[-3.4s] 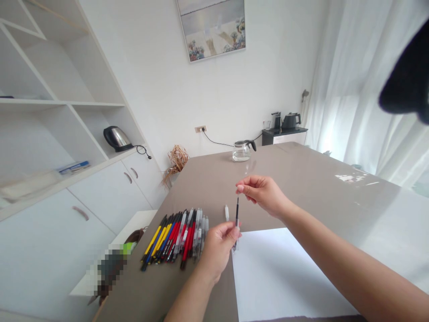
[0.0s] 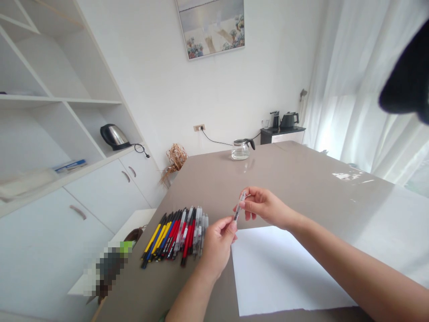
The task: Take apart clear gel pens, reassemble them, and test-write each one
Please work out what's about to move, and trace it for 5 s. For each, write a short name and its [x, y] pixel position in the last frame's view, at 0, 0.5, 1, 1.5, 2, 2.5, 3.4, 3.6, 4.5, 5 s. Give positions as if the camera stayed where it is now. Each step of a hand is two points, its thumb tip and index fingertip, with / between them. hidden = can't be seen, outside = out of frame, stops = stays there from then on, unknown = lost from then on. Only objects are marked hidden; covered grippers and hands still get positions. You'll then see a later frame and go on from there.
left hand: [237, 223]/[239, 216] [234, 221]/[238, 215] [234, 220]/[235, 215] [234, 221]/[235, 215] [235, 221]/[236, 216] [234, 221]/[236, 215] [234, 220]/[236, 216] [234, 221]/[238, 223] [234, 223]/[238, 229] [235, 222]/[240, 229]
right hand: [243, 204]/[243, 204] [245, 196]/[238, 196] [248, 193]/[245, 203] [247, 193]/[244, 196] [247, 194]/[251, 202] [247, 195]/[248, 202] [246, 196]/[244, 199] [245, 196]/[246, 202] [253, 186]/[252, 190] [254, 187]/[249, 187]

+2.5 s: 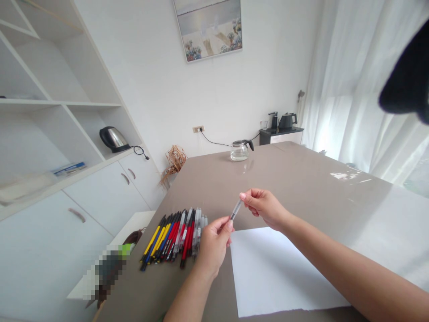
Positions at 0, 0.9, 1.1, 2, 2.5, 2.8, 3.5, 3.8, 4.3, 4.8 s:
clear gel pen: [232, 217] [231, 217] [232, 219] [236, 215] [236, 217] [235, 213] [308, 169] [314, 167] [312, 169] [269, 187]
clear pen tip section: [239, 204] [238, 203] [239, 205] [246, 196] [245, 196] [240, 192] [287, 181] [292, 179] [290, 180] [254, 195]
left hand: [232, 222]/[234, 216] [232, 221]/[235, 217] [232, 222]/[236, 224] [232, 224]/[236, 230] [233, 223]/[238, 230] [231, 223]/[238, 230] [266, 288]/[253, 239] [271, 301]/[251, 243] [269, 309]/[250, 250] [272, 311]/[250, 250]
right hand: [244, 196]/[246, 202] [244, 197]/[242, 200] [243, 197]/[244, 203] [251, 186]/[249, 191] [251, 188]/[246, 188] [239, 219]/[230, 217] [336, 144]/[322, 162] [357, 141]/[329, 155] [338, 143]/[321, 154] [270, 171]/[260, 177]

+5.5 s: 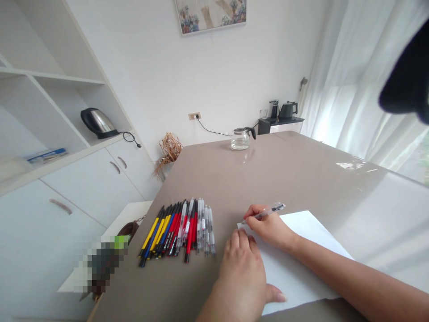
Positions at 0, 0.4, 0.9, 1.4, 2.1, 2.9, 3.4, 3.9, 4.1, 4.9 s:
left hand: [293, 307]/[254, 235] [287, 312]/[253, 237] [280, 313]/[253, 238] stops

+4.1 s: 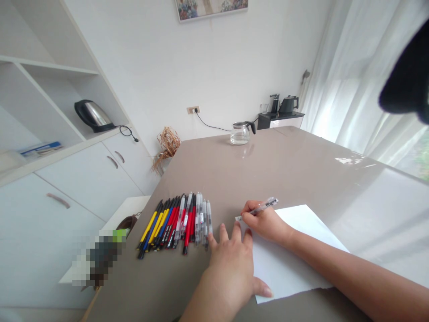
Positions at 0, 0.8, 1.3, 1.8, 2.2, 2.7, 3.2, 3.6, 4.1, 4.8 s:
clear gel pen: [259, 209] [259, 208] [259, 208] [306, 163] [377, 128] [373, 145] [332, 153] [373, 168] [369, 188] [368, 187]
clear pen tip section: [243, 216] [243, 216] [242, 217] [290, 180] [338, 153] [338, 163] [310, 167] [350, 160] [349, 173] [348, 172]
right hand: [248, 216]/[244, 220] [249, 215]/[245, 219] [248, 213]/[245, 216] [305, 154]/[287, 155] [424, 103]/[379, 122] [418, 111]/[385, 147] [353, 127]/[326, 139] [382, 178]/[381, 174] [371, 193]/[372, 196] [371, 192]/[371, 192]

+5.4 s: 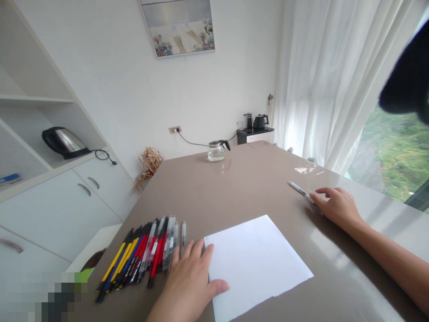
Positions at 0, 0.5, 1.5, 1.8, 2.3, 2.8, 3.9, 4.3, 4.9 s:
clear gel pen: [184, 238] [184, 238] [227, 233] [228, 230] [232, 234] [232, 234] [231, 240] [236, 243] [232, 240]
left hand: [222, 281]/[215, 249] [186, 244]/[179, 250] [216, 241]/[217, 238] [214, 242]/[215, 237] [216, 244]/[217, 247] [214, 250]/[220, 244] [216, 248]/[219, 251] [220, 251]/[220, 256] [218, 251]/[221, 251]
right hand: [314, 196]/[317, 195] [269, 197]/[268, 195] [251, 218]/[246, 222] [252, 216]/[254, 223] [254, 219]/[255, 227] [253, 213]/[267, 235] [251, 217]/[264, 231] [254, 220]/[267, 236] [252, 214]/[266, 230]

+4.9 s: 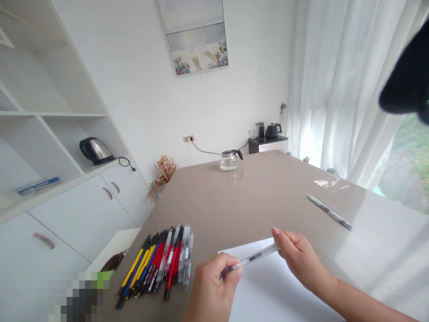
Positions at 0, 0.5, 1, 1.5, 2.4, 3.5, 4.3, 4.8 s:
clear gel pen: [252, 258] [260, 269] [253, 252] [259, 261] [257, 258] [261, 254] [260, 289] [258, 282]
left hand: [240, 269]/[242, 269] [245, 276]/[244, 282] [237, 264]/[241, 255] [245, 271]/[237, 292] [245, 267]/[247, 258] [254, 281]/[251, 283] [251, 284]/[243, 303] [252, 279]/[255, 280]
right hand: [274, 231]/[289, 250] [283, 246]/[302, 265] [272, 228]/[289, 246] [284, 236]/[301, 255] [273, 231]/[291, 251] [265, 253]/[255, 254] [269, 291]/[279, 318] [266, 285]/[278, 312]

